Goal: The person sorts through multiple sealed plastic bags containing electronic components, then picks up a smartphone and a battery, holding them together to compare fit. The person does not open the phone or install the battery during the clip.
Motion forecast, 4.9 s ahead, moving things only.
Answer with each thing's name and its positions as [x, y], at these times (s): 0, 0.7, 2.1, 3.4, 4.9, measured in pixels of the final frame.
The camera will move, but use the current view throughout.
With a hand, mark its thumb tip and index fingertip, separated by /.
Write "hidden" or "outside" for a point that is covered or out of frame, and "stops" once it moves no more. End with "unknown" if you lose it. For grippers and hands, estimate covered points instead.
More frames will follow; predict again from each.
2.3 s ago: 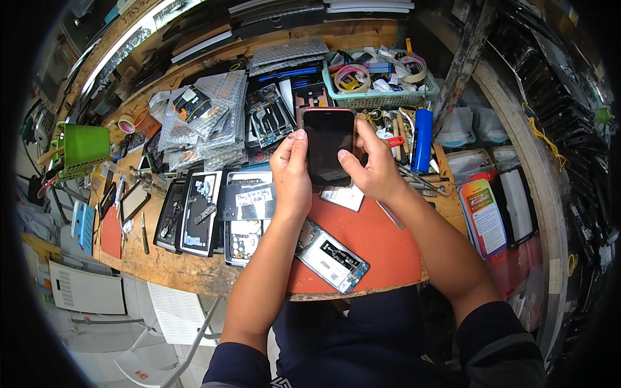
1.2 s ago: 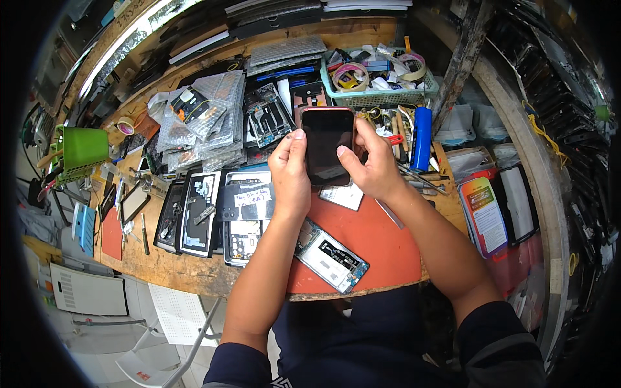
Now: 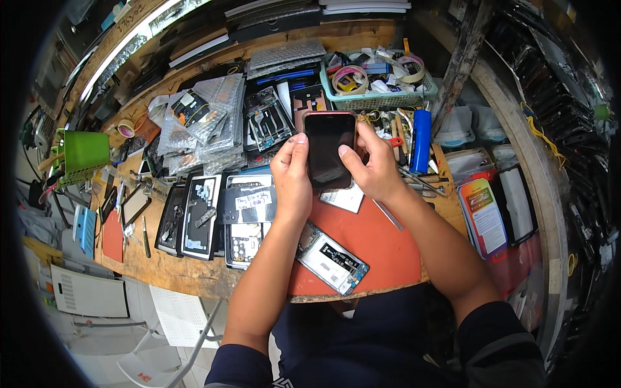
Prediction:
black smartphone in red case: [330, 149] [323, 145] [355, 129] [357, 129] [329, 164]
flat silver phone battery: [342, 198] [342, 198] [345, 184] [339, 160] [271, 158]
left hand: [300, 139]/[313, 136] [295, 135]/[308, 133] [337, 172]/[331, 166] [320, 145]/[328, 136] [298, 143]/[275, 139]
right hand: [342, 149]/[343, 136] [338, 163]/[337, 127] [372, 118]/[369, 122] [371, 120]/[357, 119] [337, 148]/[320, 135]

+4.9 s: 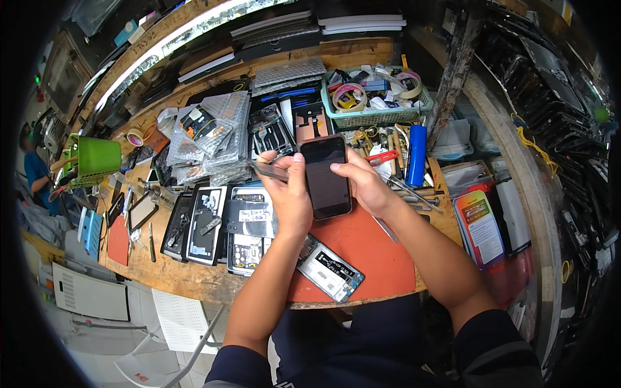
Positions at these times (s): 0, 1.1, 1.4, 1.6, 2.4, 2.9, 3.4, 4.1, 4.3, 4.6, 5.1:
black smartphone in red case: [327, 177] [323, 171] [303, 165] [304, 164] [337, 142] [331, 148] stops
flat silver phone battery: [273, 171] [271, 163] [246, 163] [247, 162] [283, 166] [286, 153] [287, 156] [289, 161] stops
left hand: [298, 157]/[276, 153] [291, 151]/[277, 139] [268, 146]/[254, 138] [267, 145]/[253, 138] [289, 157]/[290, 155] [283, 143]/[288, 145] [279, 148]/[293, 148] [282, 154]/[294, 149] [284, 155]/[295, 147] stops
right hand: [334, 162]/[319, 150] [330, 179]/[326, 151] [329, 206]/[321, 154] [327, 194]/[319, 166] [343, 158]/[336, 134] [338, 160]/[330, 147] [337, 162]/[329, 147] [340, 154]/[330, 146] stops

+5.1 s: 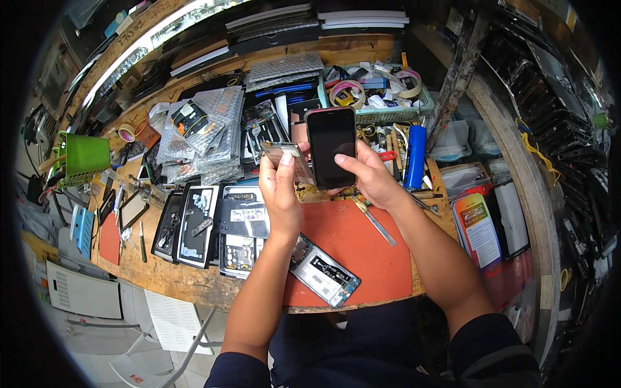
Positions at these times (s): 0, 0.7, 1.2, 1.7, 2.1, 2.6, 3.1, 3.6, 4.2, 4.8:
right hand: [338, 156]/[329, 146] [347, 146]/[329, 141] [346, 159]/[328, 145] [348, 169]/[327, 149] [342, 173]/[328, 147] [338, 169]/[329, 147] [339, 165]/[328, 150] [338, 165]/[328, 150] [342, 155]/[327, 149] [336, 159]/[327, 152]

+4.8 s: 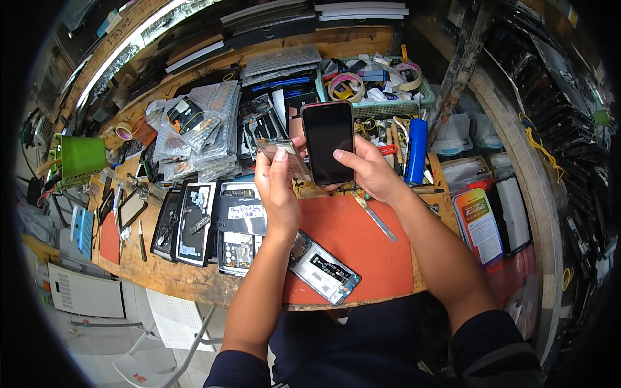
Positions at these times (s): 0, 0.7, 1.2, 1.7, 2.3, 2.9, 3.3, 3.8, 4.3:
right hand: [336, 152]/[326, 145] [341, 140]/[326, 141] [346, 134]/[327, 141] [341, 143]/[326, 143] [346, 139]/[327, 142] [344, 141]/[327, 142] [344, 140]/[326, 141] [348, 135]/[325, 141] [342, 145]/[325, 142]

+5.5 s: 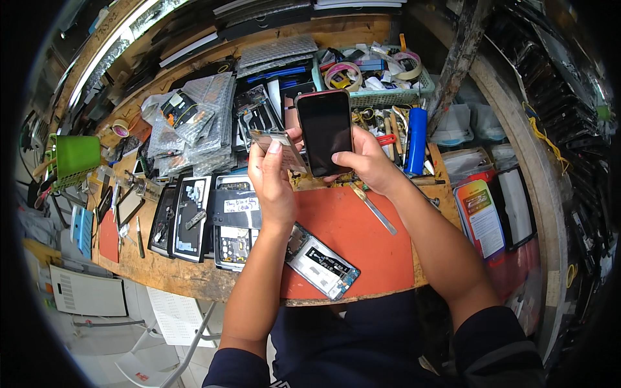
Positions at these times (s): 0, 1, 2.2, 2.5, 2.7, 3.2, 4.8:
right hand: [333, 156]/[324, 136] [330, 144]/[321, 138] [330, 150]/[324, 141] [332, 148]/[323, 138] [331, 136]/[321, 138] stops

